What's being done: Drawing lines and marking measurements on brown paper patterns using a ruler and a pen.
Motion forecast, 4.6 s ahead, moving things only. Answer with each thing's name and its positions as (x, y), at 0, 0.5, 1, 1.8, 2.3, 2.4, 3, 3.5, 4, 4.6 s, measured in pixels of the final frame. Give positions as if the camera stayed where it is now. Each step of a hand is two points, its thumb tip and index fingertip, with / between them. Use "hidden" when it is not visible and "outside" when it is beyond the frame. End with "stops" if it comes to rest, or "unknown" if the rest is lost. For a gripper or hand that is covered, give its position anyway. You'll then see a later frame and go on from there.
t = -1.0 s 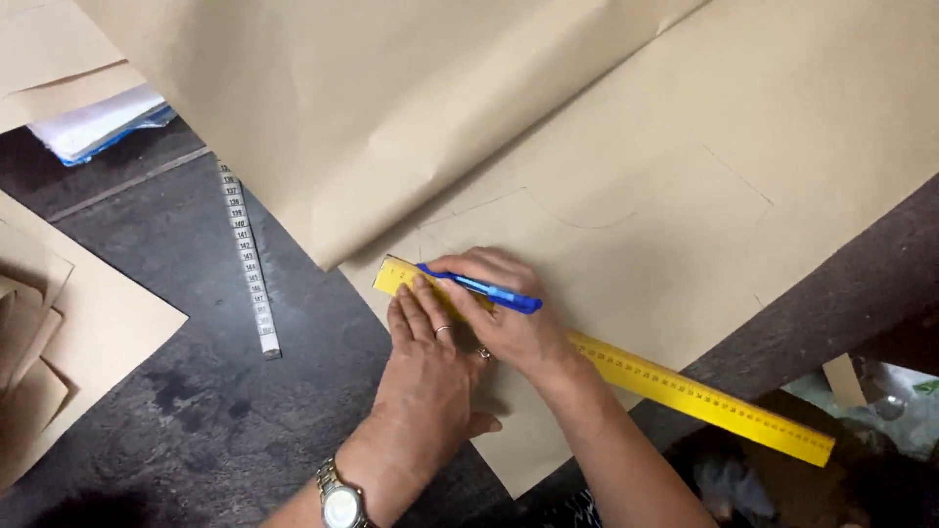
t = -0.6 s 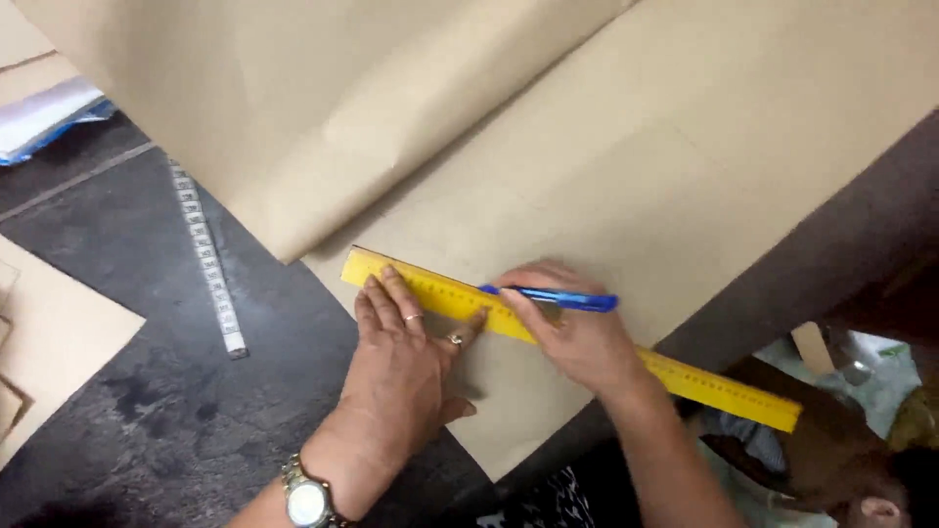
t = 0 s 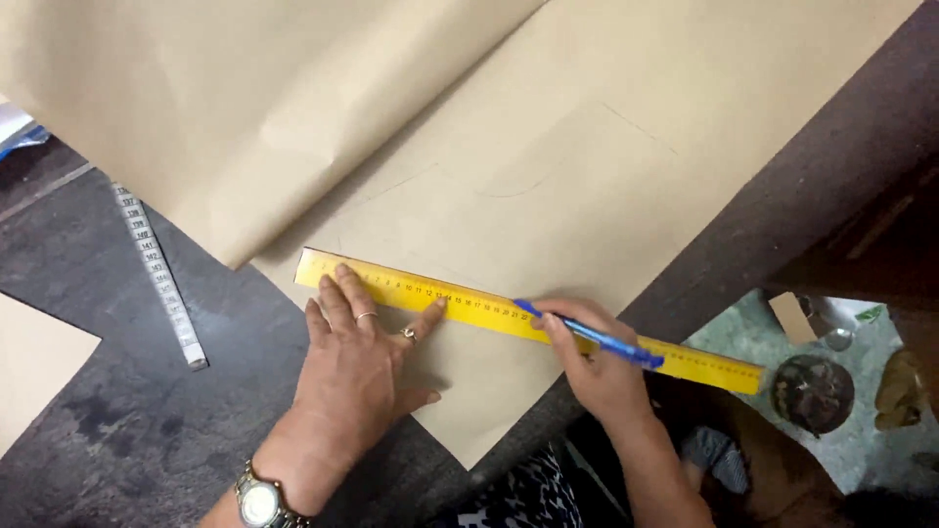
yellow ruler: (530, 323) (540, 325) (539, 349) (534, 344) (528, 337) (528, 331) (528, 323) (536, 331) (537, 335) (533, 328)
blue ballpoint pen: (588, 333) (565, 348) (535, 363) (537, 364) (546, 366) stops
left hand: (444, 393)/(442, 301) (450, 374)/(445, 296) (389, 280)/(385, 235) (389, 276)/(386, 230) (389, 272)/(388, 227) (388, 271)/(389, 225) (386, 270)/(388, 225) (388, 274)/(383, 223) (387, 274)/(384, 224) (404, 278)/(388, 223)
right hand: (547, 318)/(532, 307) (533, 335)/(532, 305) (494, 349)/(515, 318) (496, 348)/(519, 322) (510, 346)/(528, 329) stops

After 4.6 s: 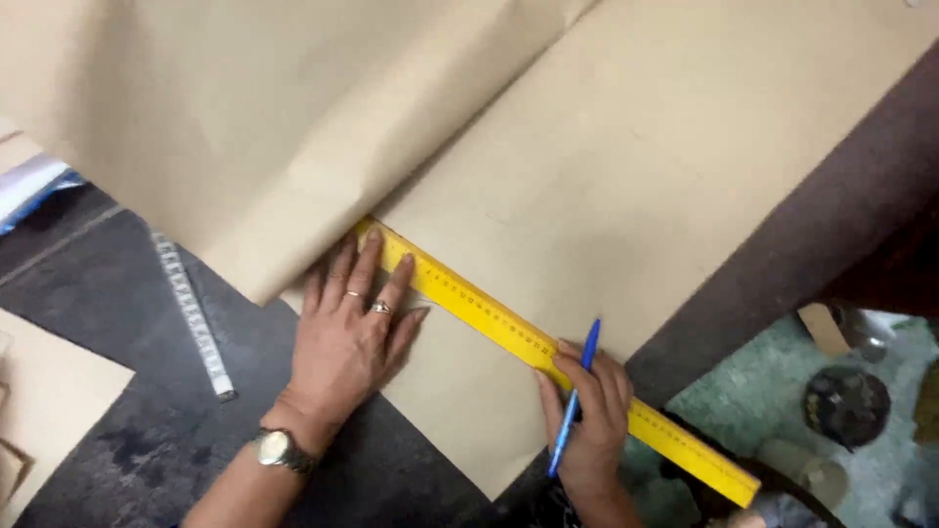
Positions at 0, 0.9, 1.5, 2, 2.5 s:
yellow ruler: (556, 362) (560, 367) (549, 360) (538, 362) (555, 382)
blue ballpoint pen: (575, 396) (495, 270) (432, 240) (595, 349) (633, 408)
left hand: (424, 311)/(408, 257) (439, 381)/(459, 289) (433, 384)/(445, 301) (435, 384)/(454, 295) (438, 380)/(453, 297)
right hand: (536, 375)/(553, 362) (459, 257)/(443, 246) (396, 232)/(384, 220) (548, 344)/(539, 331) (599, 408)/(593, 376)

